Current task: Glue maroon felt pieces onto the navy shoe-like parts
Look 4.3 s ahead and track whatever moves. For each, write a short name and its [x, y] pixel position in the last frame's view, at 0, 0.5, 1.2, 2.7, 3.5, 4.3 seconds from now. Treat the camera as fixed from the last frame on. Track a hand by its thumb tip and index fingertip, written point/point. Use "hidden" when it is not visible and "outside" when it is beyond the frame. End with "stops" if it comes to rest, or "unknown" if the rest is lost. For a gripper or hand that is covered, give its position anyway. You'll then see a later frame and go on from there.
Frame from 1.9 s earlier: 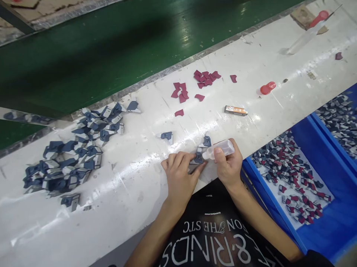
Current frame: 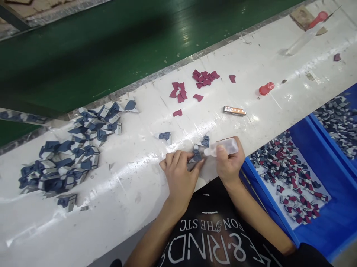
clear plastic glue bottle: [223, 148] [235, 143] [212, 160] [206, 155] [213, 150] [172, 123]
navy and grey shoe-like part: [165, 136] [166, 137] [184, 166] [187, 165] [183, 161] [174, 148]
left hand: [203, 157]/[194, 159] [175, 144]/[166, 133] [188, 169]/[183, 166] [191, 169]/[186, 167] [185, 167]/[180, 164] [174, 151]/[170, 148]
right hand: [218, 144]/[220, 150] [234, 139]/[227, 144] [206, 158]/[208, 161] [199, 153]/[206, 158] [206, 149]/[210, 149] [179, 128]/[167, 114]

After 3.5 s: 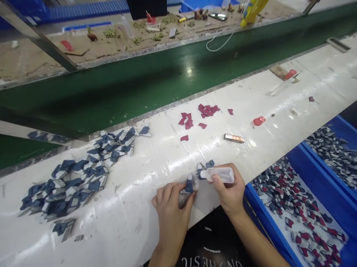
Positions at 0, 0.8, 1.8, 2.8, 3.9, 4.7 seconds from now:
clear plastic glue bottle: [219, 175] [182, 148] stops
navy and grey shoe-like part: [189, 185] [180, 171] stops
navy and grey shoe-like part: [210, 165] hidden [212, 164] [221, 172] stops
left hand: [190, 191]/[186, 188] [181, 175]/[177, 171] [211, 169]/[213, 164] [221, 176]/[219, 171] [221, 176]/[220, 174] [217, 183]/[224, 175]
right hand: [212, 174]/[216, 174] [187, 152]/[178, 140] [234, 165]/[233, 167] [226, 167]/[227, 177] [221, 169]/[225, 174] [222, 167]/[227, 173]

